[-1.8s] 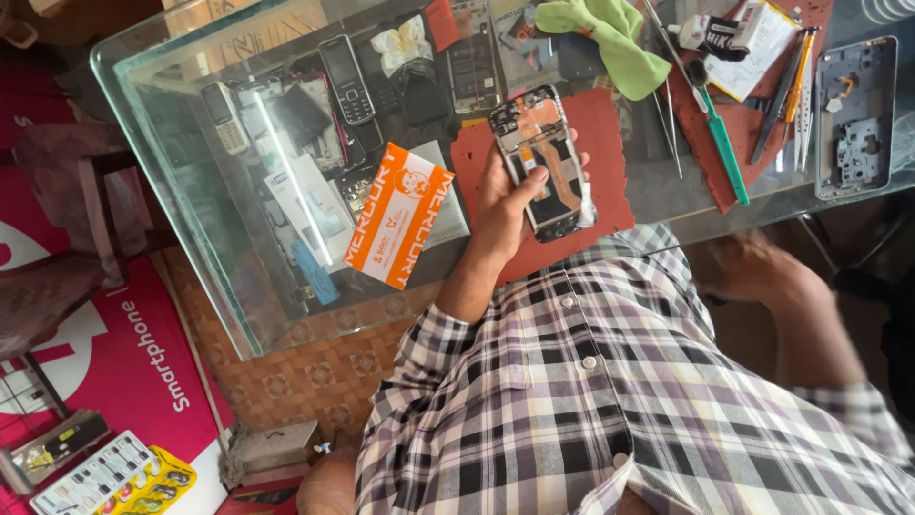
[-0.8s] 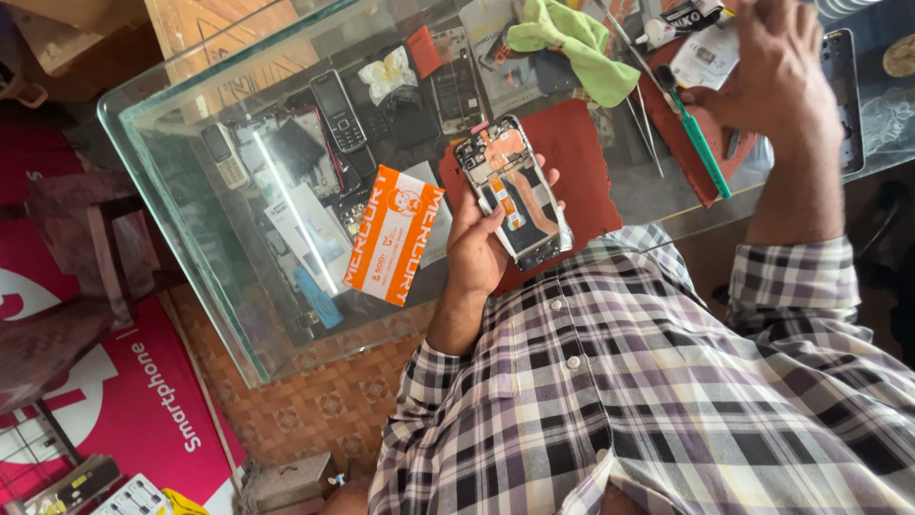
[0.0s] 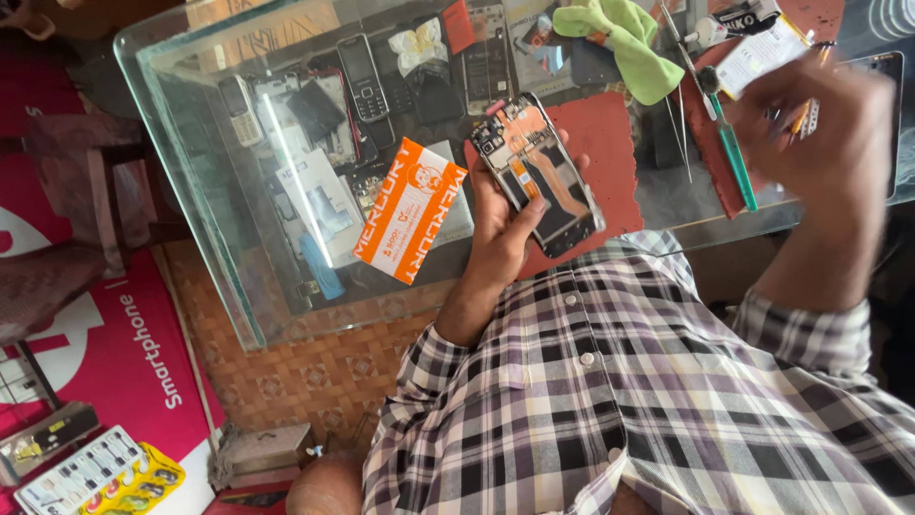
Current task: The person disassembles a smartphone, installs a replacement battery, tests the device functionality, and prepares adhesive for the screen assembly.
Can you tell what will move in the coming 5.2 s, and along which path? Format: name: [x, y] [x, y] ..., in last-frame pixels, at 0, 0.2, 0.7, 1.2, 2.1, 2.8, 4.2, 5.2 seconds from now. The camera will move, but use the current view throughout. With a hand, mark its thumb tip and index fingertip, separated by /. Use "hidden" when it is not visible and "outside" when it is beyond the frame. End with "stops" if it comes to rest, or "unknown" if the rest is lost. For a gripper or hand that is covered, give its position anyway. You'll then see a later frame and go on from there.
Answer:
opened realme smartphone: [538, 173] [536, 173] [546, 186] [540, 184] [552, 180] [559, 176] [531, 150] [541, 153]
white phone battery with yellow edges: [761, 56] [761, 56] [761, 56] [761, 56] [760, 57] [773, 42] [564, 202] [564, 198]
left hand: [546, 199]/[507, 132] [548, 199]/[513, 135] [543, 210]/[528, 144] [537, 203]/[519, 137] [521, 187]/[538, 133] [538, 196]/[546, 130] [508, 178]/[511, 122] [523, 183]/[524, 126]
right hand: [714, 144]/[741, 109] [609, 221]/[619, 199] [707, 110]/[776, 52] [759, 112]/[819, 50] [743, 101]/[796, 37] [814, 58]/[835, 33] [595, 227]/[586, 208] [573, 250]/[565, 219]

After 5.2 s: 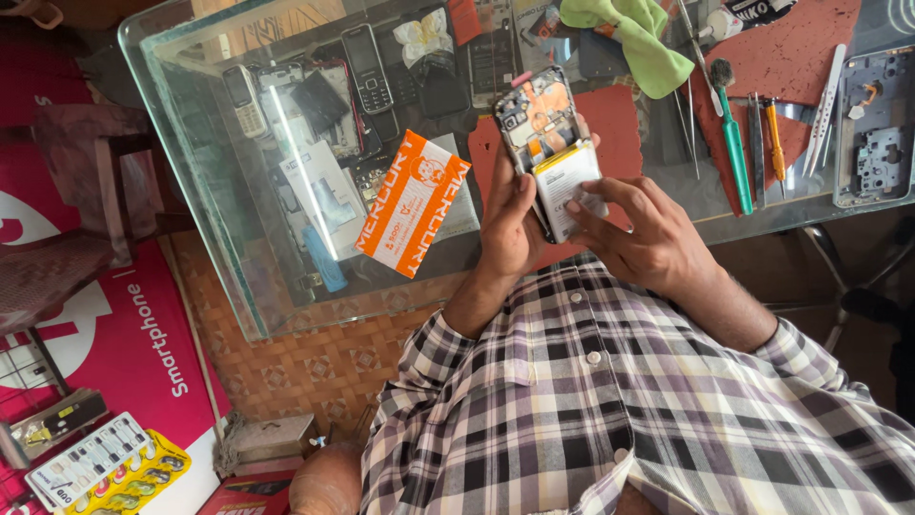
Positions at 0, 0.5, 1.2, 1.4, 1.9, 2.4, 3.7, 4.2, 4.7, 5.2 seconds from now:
opened realme smartphone: [548, 145] [569, 164] [594, 184] [600, 186] [600, 182] [529, 191] [557, 195] stops
white phone battery with yellow edges: [570, 190] [574, 193] [592, 210] [596, 212] [598, 207] [541, 208] hidden hidden hidden hidden
left hand: [528, 175]/[530, 117] [538, 177]/[551, 126] [582, 204]/[578, 153] [588, 207]/[585, 159] [587, 203]/[588, 155] [484, 167]/[534, 126] [546, 165]/[553, 163] [547, 163]/[553, 164] [551, 164]/[558, 163] [557, 170]/[557, 162]
right hand: [577, 244]/[570, 212] [586, 236]/[571, 210] [623, 176]/[632, 147] [627, 175]/[636, 156] [631, 168]/[632, 139] [653, 270]/[656, 270] [761, 168]/[784, 154] [766, 163]/[785, 148] [762, 162]/[777, 146] [760, 165]/[772, 150]

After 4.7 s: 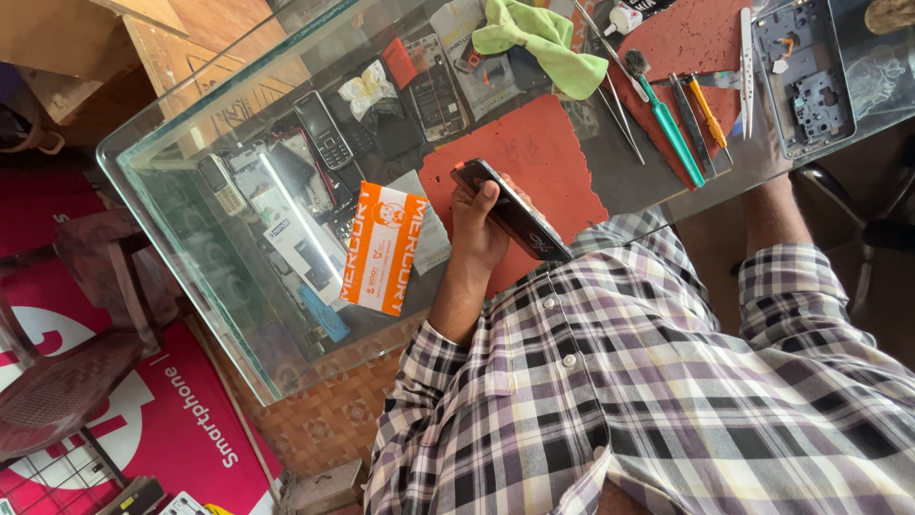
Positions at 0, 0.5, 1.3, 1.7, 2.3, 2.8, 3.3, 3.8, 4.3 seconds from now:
opened realme smartphone: [512, 212] [510, 213] [510, 244] stops
left hand: [492, 185]/[501, 182] [498, 190]/[499, 182] [502, 214]/[500, 205] [501, 219]/[496, 211] [504, 220]/[494, 213] [505, 219]/[499, 213] [507, 221]/[501, 218] stops
right hand: [715, 127]/[727, 109] [714, 131]/[723, 113] [551, 243]/[550, 244] [537, 247]/[544, 252] [540, 248]/[551, 251] [539, 246]/[552, 253] [542, 248]/[557, 254] stops

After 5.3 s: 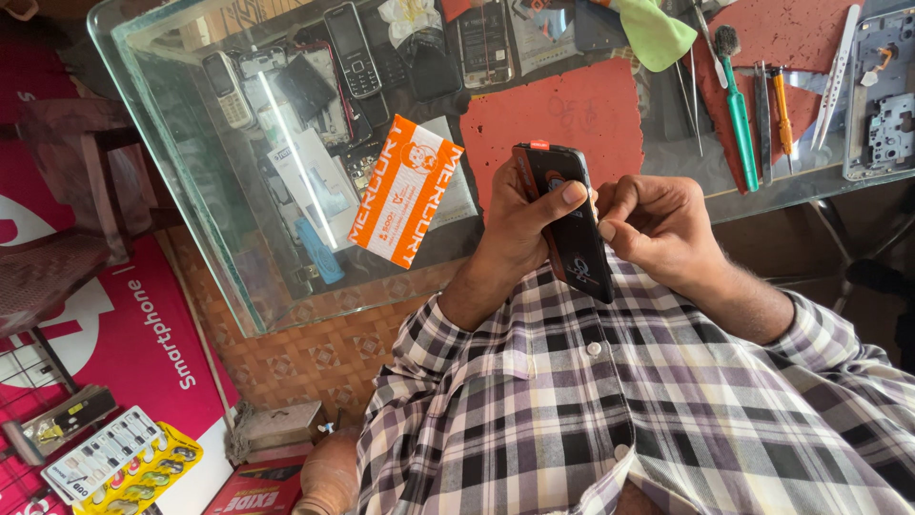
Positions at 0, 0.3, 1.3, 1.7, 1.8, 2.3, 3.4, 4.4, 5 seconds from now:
opened realme smartphone: [566, 222] [571, 218] [566, 178] [592, 176] [590, 176] [583, 180] [561, 56] [538, 21] [542, 20]
left hand: [577, 187]/[572, 182] [577, 178]/[574, 174] [533, 164]/[531, 133] [442, 368]/[327, 193] [424, 392]/[282, 223] [411, 447]/[232, 282] [446, 54]/[516, 9] outside outside
right hand: [604, 228]/[618, 233] [610, 214]/[614, 223] [590, 221]/[593, 198] [609, 218]/[608, 189] [609, 219]/[607, 191] [606, 223]/[604, 198] [577, 101]/[581, 74] [551, 59]/[551, 24] [553, 57]/[555, 30]

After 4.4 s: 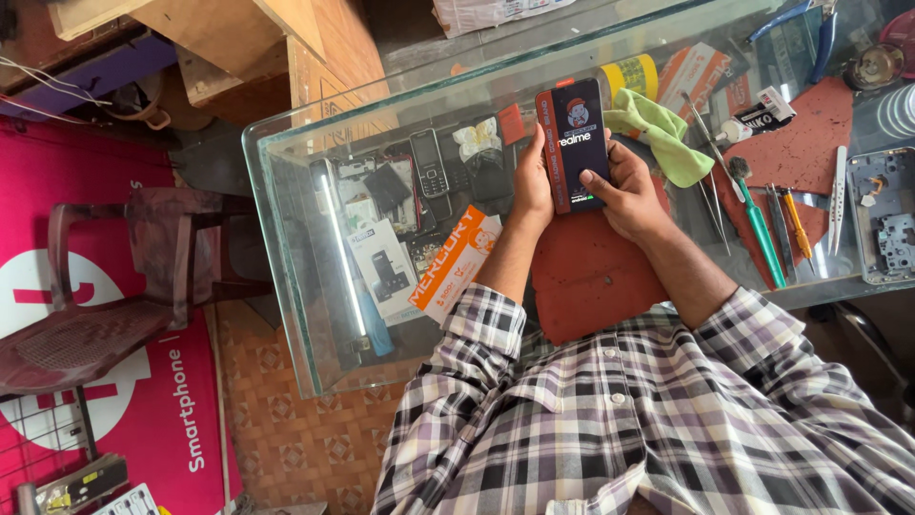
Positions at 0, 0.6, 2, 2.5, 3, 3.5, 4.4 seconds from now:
opened realme smartphone: [573, 146] [577, 145] [577, 154] [577, 150] [576, 151] [580, 154] [570, 170]
left hand: [533, 123]/[585, 116] [544, 124]/[571, 128] [543, 133]/[560, 126] [557, 130]/[565, 116] [533, 128]/[558, 130] [571, 138]/[570, 120] [563, 133]/[559, 116]
right hand: [583, 173]/[584, 149] [585, 172]/[587, 153] [588, 178]/[588, 159] [586, 173]/[586, 154] [587, 174]/[588, 158] [589, 174]/[592, 159] [609, 164]/[583, 164]

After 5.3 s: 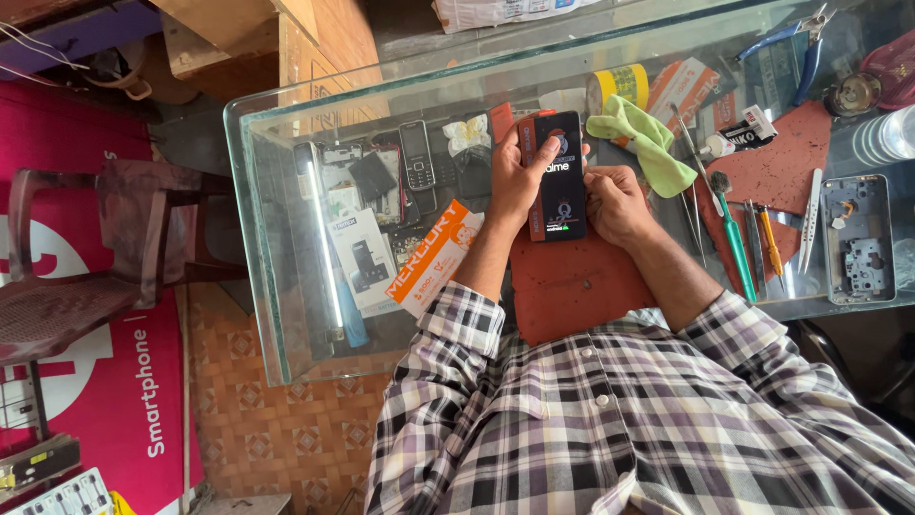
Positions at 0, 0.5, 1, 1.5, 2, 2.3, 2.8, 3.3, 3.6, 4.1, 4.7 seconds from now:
opened realme smartphone: [553, 177] [554, 177] [554, 180] [552, 179] [518, 192] [497, 203] [544, 179] [535, 175] stops
left hand: [557, 138]/[554, 115] [557, 139]/[554, 115] [551, 146]/[540, 110] [552, 147]/[540, 114] [521, 154]/[517, 126] [498, 171]/[488, 140] [553, 144]/[553, 115] [544, 141]/[542, 109] [538, 142]/[531, 110] [528, 149]/[521, 112] [535, 144]/[531, 110]
right hand: [589, 176]/[570, 183] [589, 176]/[568, 178] [588, 178]/[569, 183] [587, 180]/[567, 182] [554, 196]/[541, 202] [522, 198]/[504, 197] [566, 179]/[543, 174] [559, 177]/[537, 173] [555, 180]/[533, 175] [562, 183]/[543, 178] [568, 176]/[547, 176]

